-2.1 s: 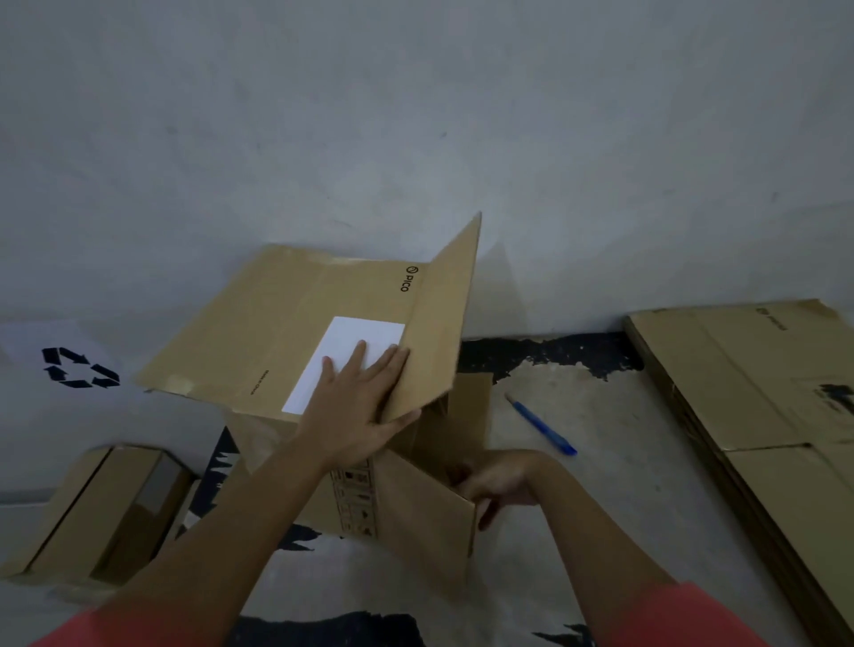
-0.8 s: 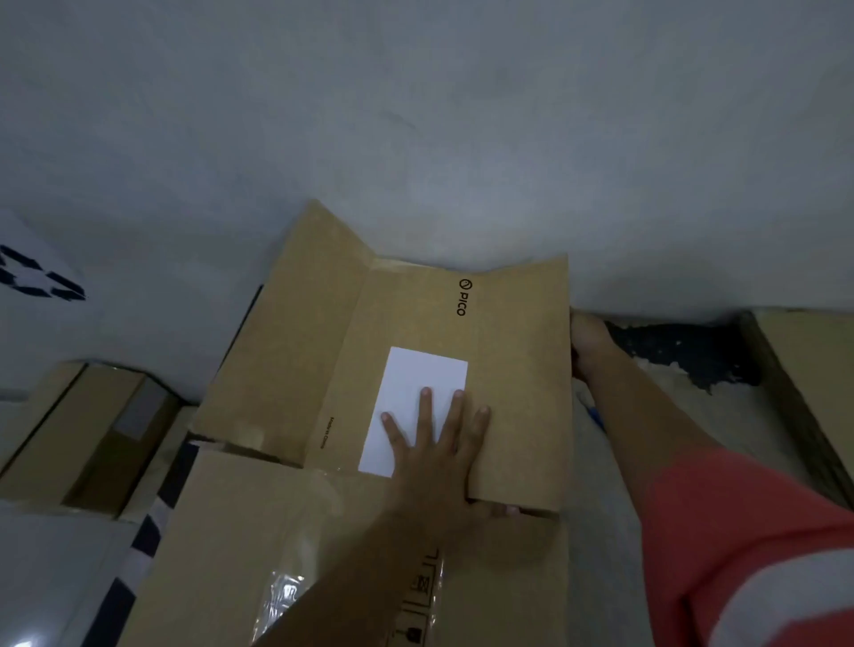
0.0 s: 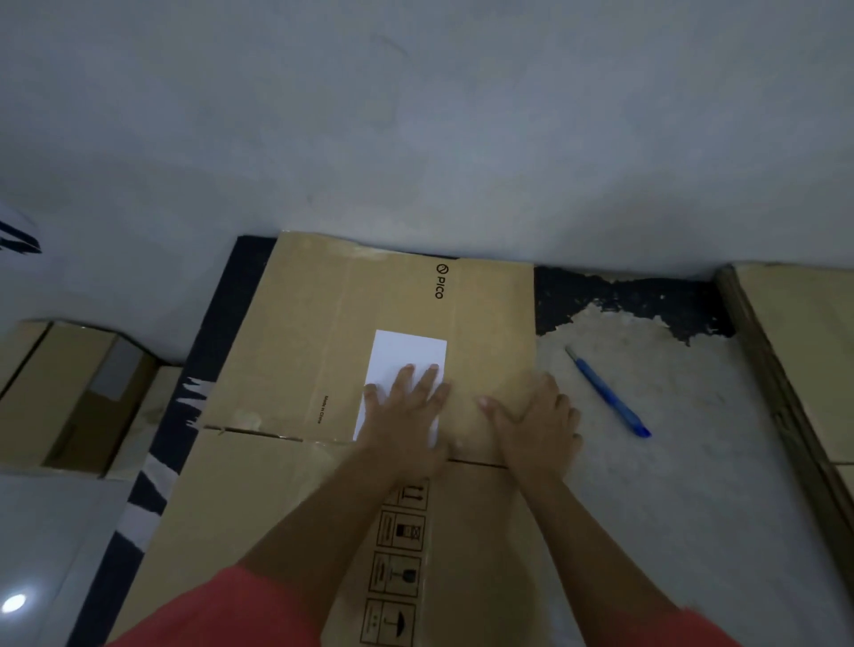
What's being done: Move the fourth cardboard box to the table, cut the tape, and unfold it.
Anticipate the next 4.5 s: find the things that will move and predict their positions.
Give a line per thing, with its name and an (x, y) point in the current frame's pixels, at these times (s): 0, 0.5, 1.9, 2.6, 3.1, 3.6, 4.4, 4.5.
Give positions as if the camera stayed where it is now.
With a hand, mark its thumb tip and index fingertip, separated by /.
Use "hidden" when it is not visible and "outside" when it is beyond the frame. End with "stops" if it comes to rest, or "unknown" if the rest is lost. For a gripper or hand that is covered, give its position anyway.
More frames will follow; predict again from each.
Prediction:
brown PICO cardboard box with white label: (367, 443) (363, 449) outside outside outside outside outside outside
left hand: (464, 430)/(445, 370) (325, 400)/(255, 348) (737, 422)/(571, 368) outside/(807, 365) outside/(787, 397) (848, 407)/(791, 387) outside/(766, 360) (837, 435)/(734, 373)
right hand: (483, 395)/(545, 375) (478, 390)/(541, 414) outside outside outside outside outside outside

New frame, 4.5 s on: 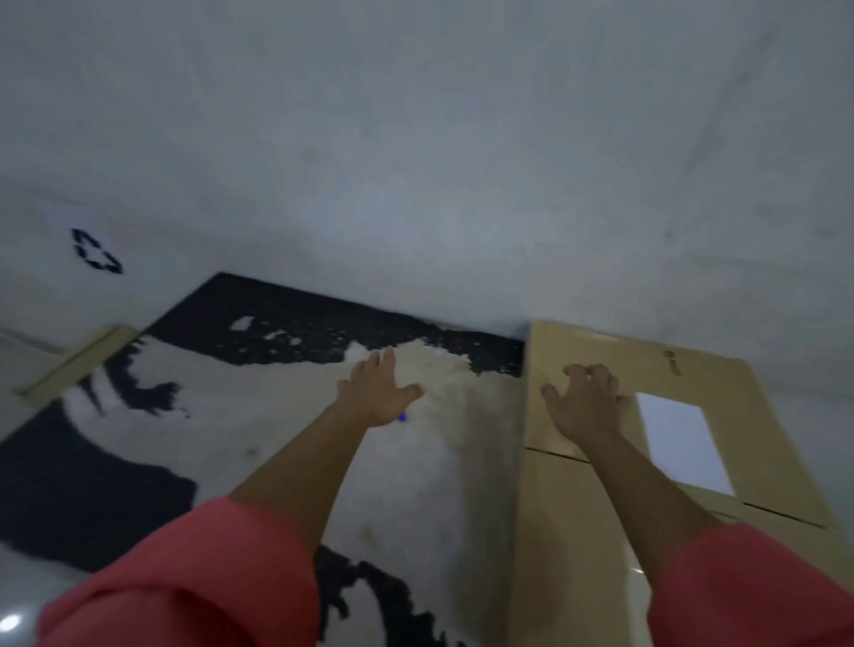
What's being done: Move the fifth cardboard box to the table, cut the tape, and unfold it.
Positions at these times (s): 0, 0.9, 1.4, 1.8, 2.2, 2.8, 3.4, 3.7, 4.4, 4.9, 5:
brown PICO cardboard box with torn tape strip: (77, 364) (77, 364) (77, 364) (77, 364) (77, 364) (77, 364) (78, 363) (46, 341) outside (29, 301) (53, 304)
left hand: (424, 378)/(386, 340) outside outside outside outside (57, 351)/(49, 344) (71, 358)/(60, 344) (37, 334)/(32, 319) outside (3, 255)/(48, 246) (36, 263)/(81, 255)
right hand: (547, 381)/(567, 369) (80, 302)/(122, 293) (8, 291)/(52, 287) outside/(31, 308) (20, 314)/(62, 321) (90, 362)/(128, 375) (99, 368)/(101, 374) (75, 343)/(75, 352) outside/(16, 260) (11, 287)/(145, 327) (9, 283)/(171, 341)

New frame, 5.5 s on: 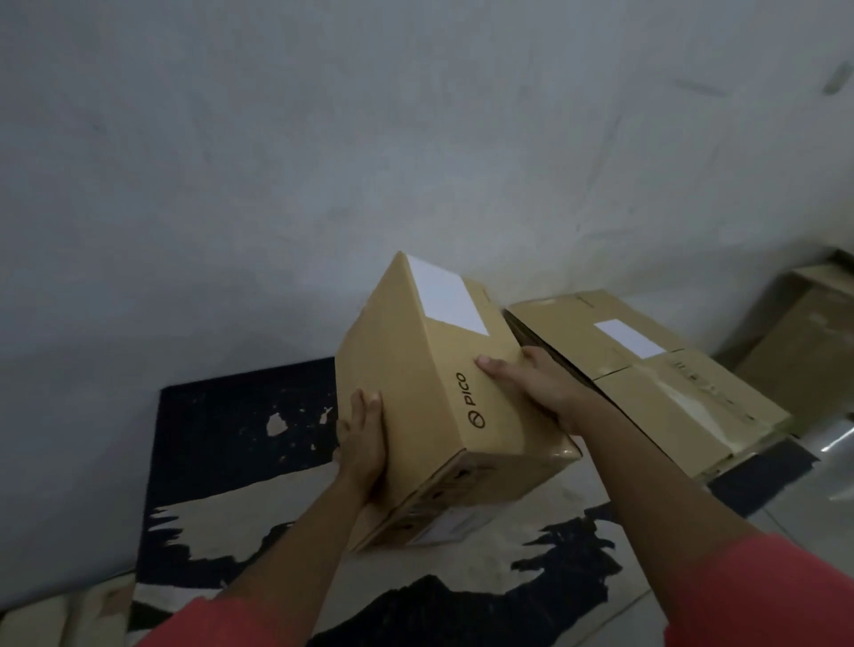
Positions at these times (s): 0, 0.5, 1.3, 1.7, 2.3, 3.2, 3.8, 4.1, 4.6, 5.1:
brown PICO cardboard box with torn tape strip: (447, 407) (454, 412) (373, 429) (366, 442) stops
blue utility knife: (483, 405) (483, 405) (483, 405) (483, 405) (478, 392) (469, 367) (446, 504) (435, 499) stops
left hand: (376, 385)/(364, 385) (395, 421)/(397, 423) (293, 461)/(319, 478) (279, 394)/(249, 387) (398, 433)/(372, 384) (385, 519)/(371, 406) (377, 501)/(375, 411) (380, 502)/(375, 412) (372, 509)/(371, 414) (372, 508)/(369, 411)
right hand: (482, 355)/(514, 350) (472, 368)/(492, 338) (346, 398)/(359, 353) (307, 435)/(317, 391) (440, 355)/(429, 354) (476, 368)/(462, 357) (438, 503)/(419, 489) (427, 493)/(410, 481) (431, 502)/(423, 488) (448, 538)/(443, 514)

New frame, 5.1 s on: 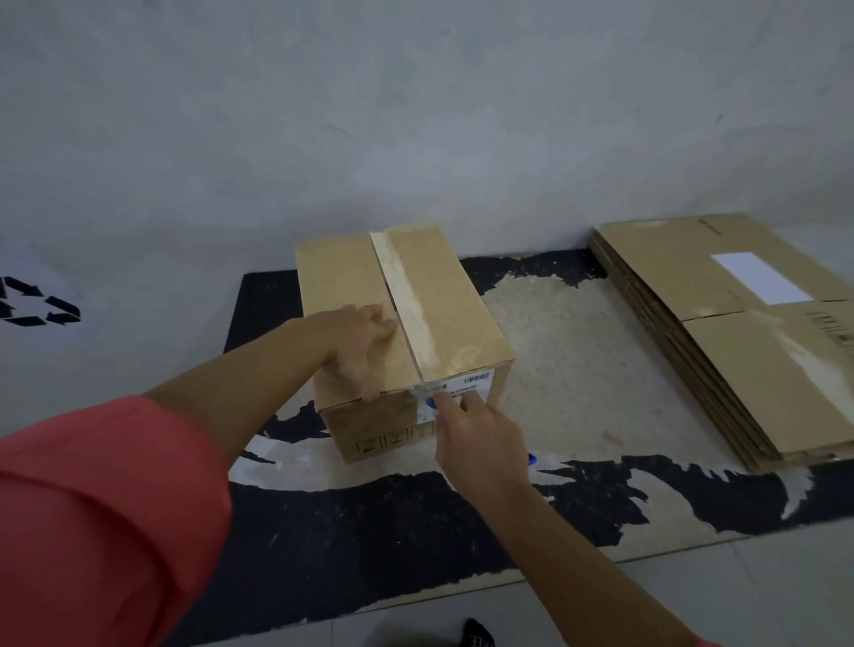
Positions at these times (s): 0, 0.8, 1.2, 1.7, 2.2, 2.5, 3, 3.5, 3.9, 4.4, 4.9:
brown PICO cardboard box with torn tape strip: (398, 339) (408, 348) (391, 347) (391, 331) (378, 324) (375, 328) (374, 327) (375, 327) (374, 326) (379, 326) (359, 320)
blue utility knife: (435, 406) (483, 301) (479, 288) (485, 309) (475, 323) (462, 371) (436, 377) (432, 372) (454, 354) (496, 327) (363, 247)
left hand: (375, 399)/(394, 312) (336, 380)/(395, 318) (366, 337)/(349, 306) (412, 318)/(388, 290) (418, 394)/(415, 305) (381, 394)/(396, 306) (379, 383)/(395, 306) (376, 389)/(396, 306) (376, 389)/(403, 309) (386, 394)/(391, 312) (356, 346)/(347, 286)
right hand: (443, 442)/(440, 419) (480, 301)/(474, 294) (485, 287)/(480, 287) (492, 308)/(490, 329) (475, 325)/(469, 342) (455, 373)/(437, 358) (425, 378)/(411, 366) (434, 377)/(430, 385) (455, 361)/(458, 374) (492, 331)/(480, 326) (377, 263)/(381, 270)

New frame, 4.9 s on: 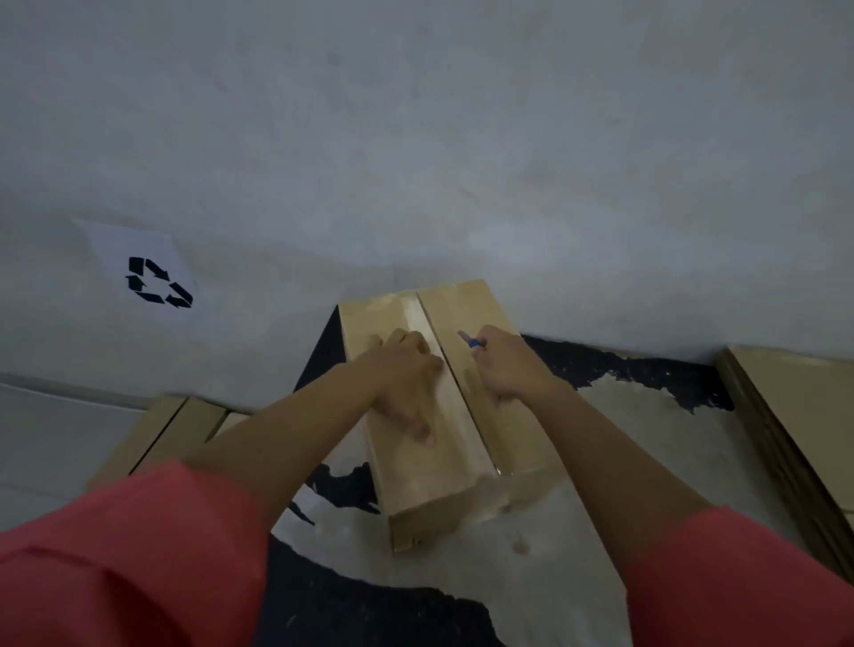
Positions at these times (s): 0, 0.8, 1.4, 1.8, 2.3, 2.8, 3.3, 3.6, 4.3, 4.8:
brown PICO cardboard box with torn tape strip: (443, 407) (430, 400) (441, 407) (449, 410) (453, 410) (455, 406) (466, 409) (466, 410) (459, 405) (454, 402)
blue utility knife: (474, 343) (424, 299) (459, 380) (510, 485) (622, 433) (621, 497) stops
left hand: (434, 439)/(439, 362) (414, 430)/(418, 329) (424, 425)/(412, 328) (444, 419)/(410, 329) (490, 404)/(415, 336) (477, 407)/(421, 332) (482, 391)/(440, 323) (437, 360)/(413, 303) (321, 348)/(288, 290) (391, 333)/(363, 302)
right hand: (476, 347)/(479, 354) (431, 298)/(427, 301) (464, 377)/(459, 378) (514, 489)/(500, 458) (615, 436)/(618, 409) (590, 427)/(604, 418) (471, 393)/(496, 354) (466, 399)/(495, 349) (625, 388)/(618, 371) (551, 359)/(587, 370)

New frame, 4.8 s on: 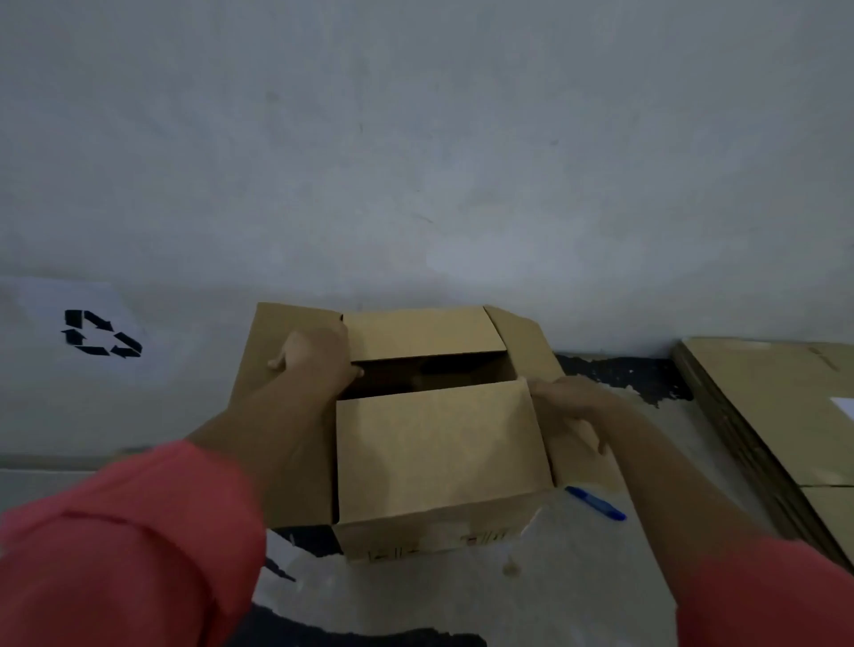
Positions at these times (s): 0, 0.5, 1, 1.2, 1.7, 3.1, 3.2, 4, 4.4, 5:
brown PICO cardboard box with torn tape strip: (430, 430) (427, 423) (422, 416) (412, 417) (473, 436) (428, 423) (425, 423) (435, 411) (425, 411) (396, 464)
left hand: (358, 366)/(326, 337) (366, 278)/(359, 284) (413, 330)/(376, 277) (477, 328)/(438, 314) (448, 346)/(465, 332) (564, 393)/(532, 335) (547, 392)/(525, 353) (563, 369)/(519, 310) (572, 377)/(529, 311) (518, 470)/(497, 407)
right hand: (520, 376)/(555, 382) (536, 489)/(568, 397) (517, 472)/(544, 398) (524, 433)/(536, 359) (510, 363)/(527, 305) (585, 371)/(543, 387) (551, 396)/(514, 405) (569, 427)/(556, 441) (523, 320)/(520, 333) (515, 346)/(505, 359)

